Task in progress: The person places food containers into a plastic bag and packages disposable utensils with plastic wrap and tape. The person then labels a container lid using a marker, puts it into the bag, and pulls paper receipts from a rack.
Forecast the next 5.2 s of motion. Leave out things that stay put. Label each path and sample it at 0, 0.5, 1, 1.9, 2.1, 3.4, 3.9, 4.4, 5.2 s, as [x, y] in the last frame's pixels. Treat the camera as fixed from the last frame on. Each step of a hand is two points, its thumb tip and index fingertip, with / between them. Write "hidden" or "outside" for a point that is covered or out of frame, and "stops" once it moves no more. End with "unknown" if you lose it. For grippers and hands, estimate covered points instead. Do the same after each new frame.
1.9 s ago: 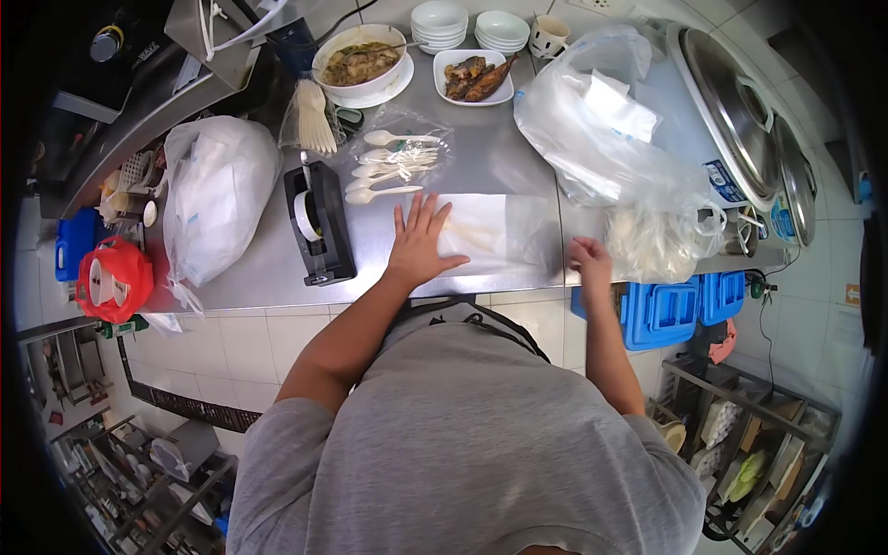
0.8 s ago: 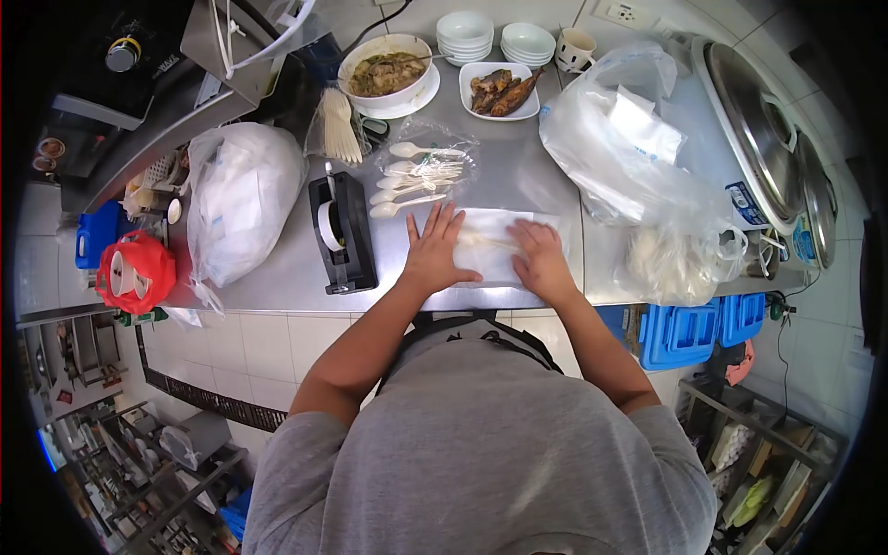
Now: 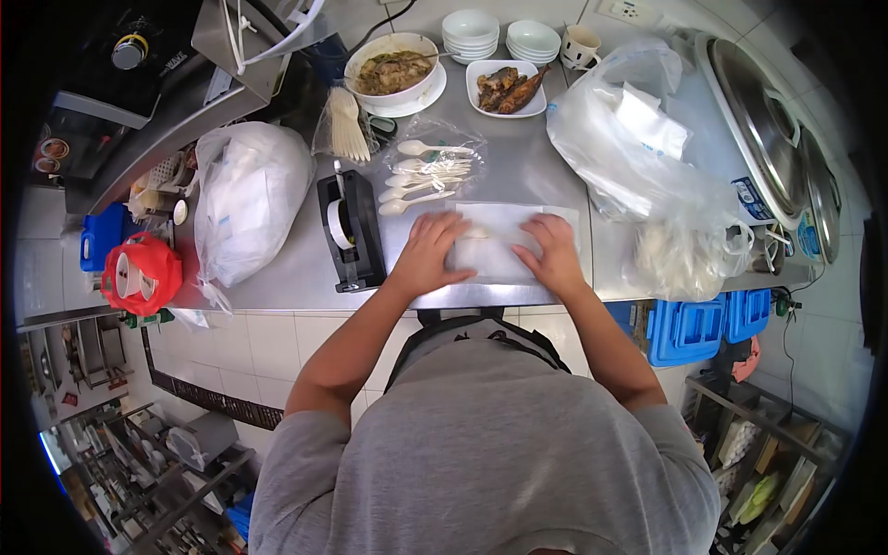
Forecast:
black tape dispenser: [351, 232] [351, 232] [351, 232] [351, 232] [351, 232] [352, 229] [352, 213] stops
left hand: [469, 269]/[467, 228] [453, 268]/[453, 260] [448, 226]/[447, 229] [459, 222]/[452, 221] [459, 221]/[453, 221] [483, 251]/[490, 226] [486, 252]/[491, 224] [486, 250]/[491, 225] [485, 255]/[474, 217]
right hand: [516, 253]/[524, 231] [567, 277]/[566, 264] [580, 237]/[579, 244] [583, 239]/[590, 224] [556, 236]/[567, 211] [365, 290]/[360, 270] [356, 226]/[362, 237] [412, 250]/[415, 254] [490, 209]/[501, 222]

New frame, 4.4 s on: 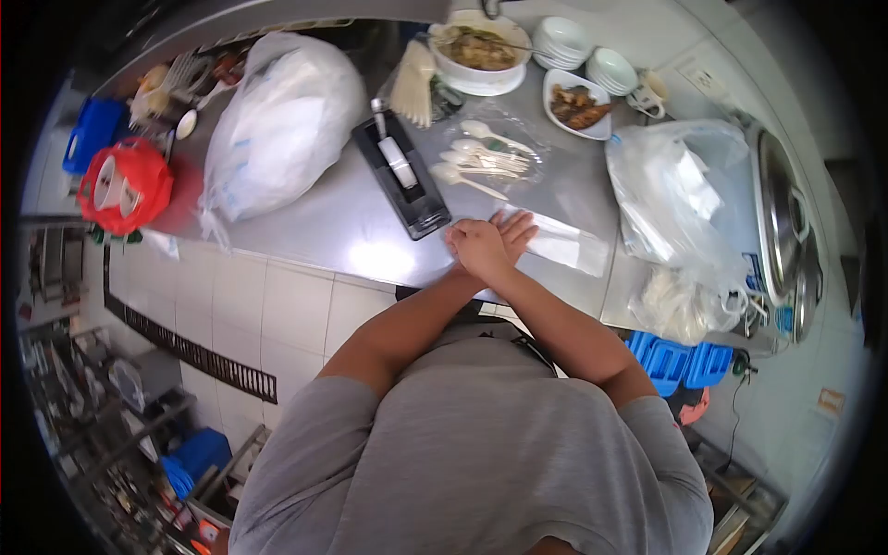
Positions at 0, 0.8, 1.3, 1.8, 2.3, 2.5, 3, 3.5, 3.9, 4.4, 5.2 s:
clear plastic packet with napkin and utensils: [555, 241] [548, 239] [562, 242] [559, 245] [626, 257] [618, 249] [596, 226] [603, 235] [586, 235] [580, 246] [334, 184]
left hand: [522, 251]/[533, 228] [524, 256]/[526, 217] [527, 256]/[523, 212] [528, 246]/[525, 220] [562, 254]/[565, 271] [551, 239]/[576, 286] [570, 276]/[586, 245] [588, 294]/[592, 238] [586, 272]/[583, 231] [560, 232]/[569, 221] [297, 193]/[314, 180]
right hand: [458, 232]/[456, 237] [540, 214]/[545, 229] [531, 218]/[540, 224] [608, 252]/[612, 259] [686, 243]/[679, 214] [640, 267]/[644, 249] [593, 302]/[588, 290] [610, 268]/[601, 261] [600, 255]/[610, 245] [605, 239]/[607, 211] [430, 228]/[435, 225]

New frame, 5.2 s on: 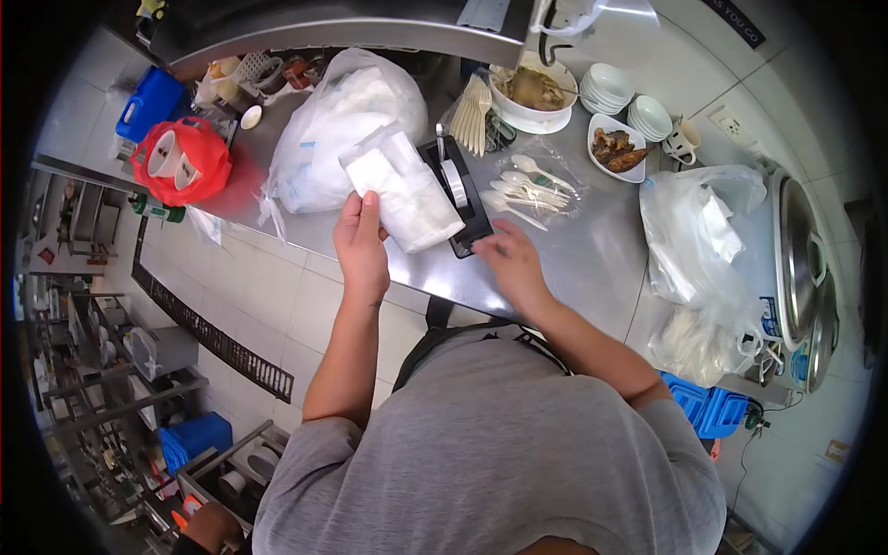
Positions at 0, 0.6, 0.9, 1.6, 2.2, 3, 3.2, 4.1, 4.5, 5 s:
clear plastic packet with napkin and utensils: [402, 190] [490, 206] [526, 224] [530, 216] [558, 237] [546, 260] [548, 254] [544, 265] [536, 261] [750, 265]
left hand: [369, 192]/[385, 184] [469, 192]/[483, 198] [516, 212]/[525, 217] [532, 208]/[543, 213] [593, 290]/[563, 204] [559, 293]/[555, 243] [568, 264]/[565, 238] [550, 250]/[566, 246] [559, 251]/[569, 248] [601, 249]/[608, 235]
right hand: [477, 245]/[482, 243] [564, 234]/[563, 236] [552, 236]/[563, 232] [627, 261]/[635, 257] [624, 267]/[633, 270] [660, 268]/[669, 249] [604, 275]/[630, 237] [579, 264]/[585, 261] [580, 261]/[597, 261] [774, 293]/[785, 291]

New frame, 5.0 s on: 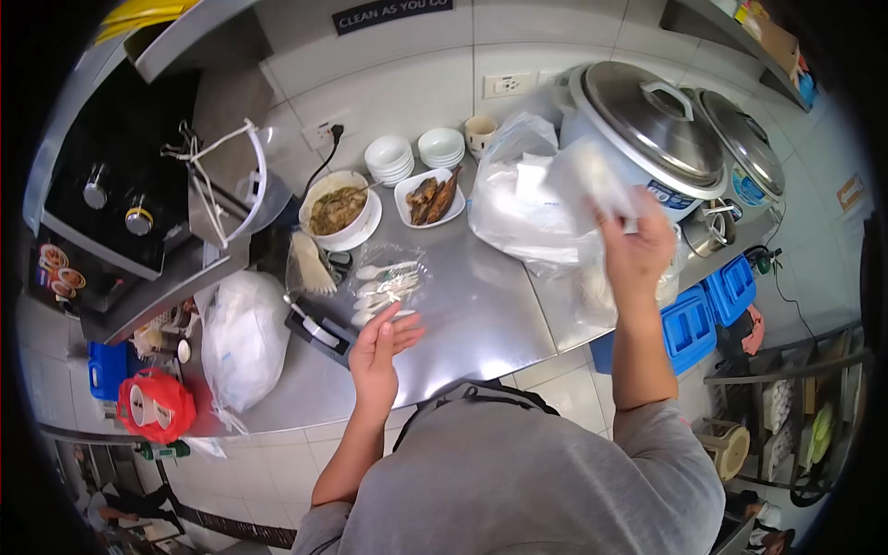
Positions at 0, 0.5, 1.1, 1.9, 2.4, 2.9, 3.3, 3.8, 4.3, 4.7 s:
clear plastic packet with napkin and utensils: [594, 183] [571, 186] stops
clear plastic bag with napkin and blue print: hidden hidden hidden hidden hidden hidden [223, 355] [198, 385] [371, 362] [459, 340]
left hand: [391, 324]/[401, 304] [456, 332]/[453, 315] [449, 357]/[436, 335] [449, 357]/[435, 333] [448, 356]/[433, 333] [429, 360]/[422, 340] [256, 340]/[250, 340] [228, 370]/[241, 350] [322, 354]/[323, 342] [482, 344]/[471, 341]
right hand: [579, 206]/[587, 192] [501, 340]/[496, 306] [505, 337]/[509, 309] [505, 338]/[507, 310] [504, 338]/[502, 309] [503, 338]/[499, 310] [492, 324]/[496, 305] [328, 350]/[318, 336] [449, 321]/[453, 321] [487, 330]/[493, 335]

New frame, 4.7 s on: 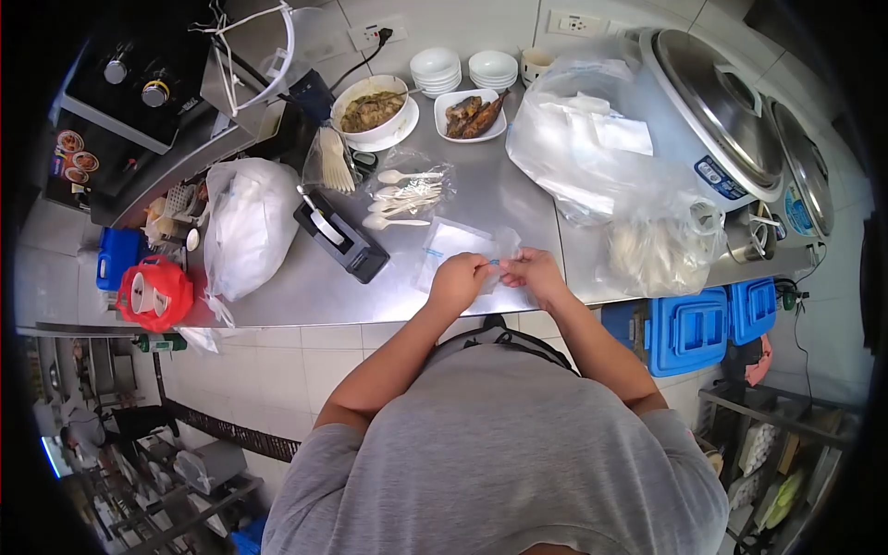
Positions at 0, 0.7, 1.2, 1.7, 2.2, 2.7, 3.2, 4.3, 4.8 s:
clear plastic bag with napkin and blue print: [465, 254] [475, 235] [425, 212] [425, 212] [425, 212] [425, 212] [425, 212] [465, 239] [475, 243]
white plastic spoon: [391, 222] [391, 222] [383, 218] [376, 206] [425, 160] [407, 185] [485, 191] hidden [462, 243]
white plastic fork: hidden hidden hidden hidden [338, 166] [407, 180] [483, 188] hidden [462, 240]
left hand: [491, 272]/[481, 266] [462, 245]/[457, 244] [337, 157]/[332, 159] [342, 143]/[331, 140] [333, 154]/[333, 159] [426, 198]/[426, 194] [488, 191]/[492, 194] [480, 249]/[470, 227] [463, 272]/[444, 229]
right hand: [500, 258]/[506, 265] [522, 239]/[530, 238] [407, 228]/[408, 225] [403, 215]/[406, 211] [440, 197]/[442, 194] [443, 209]/[436, 190] [525, 224]/[527, 207] [510, 244]/[510, 237] [555, 225]/[555, 212]

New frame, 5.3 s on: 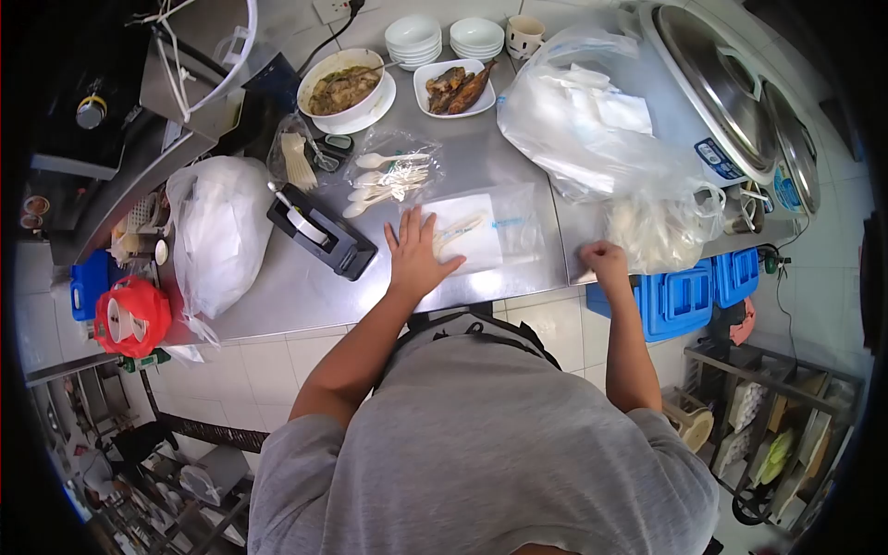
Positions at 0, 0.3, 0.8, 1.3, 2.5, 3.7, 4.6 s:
clear plastic bag with napkin and blue print: [477, 232] [503, 229] [483, 231] [481, 234] [463, 236] [467, 225] [444, 228]
white plastic fork: [458, 229] [460, 232] [463, 236] [467, 240] [449, 245] hidden hidden
left hand: [462, 259]/[433, 215] [470, 265]/[441, 212] [467, 270]/[434, 214] [469, 266]/[437, 209] [416, 282]/[419, 268] [439, 243]/[434, 221] [433, 253]/[423, 229]
right hand: [577, 249]/[578, 247] [454, 240]/[464, 202] [458, 251]/[455, 227] [497, 243]/[499, 230] [506, 274]/[497, 249] [514, 214]/[523, 218] [343, 245]/[357, 240]

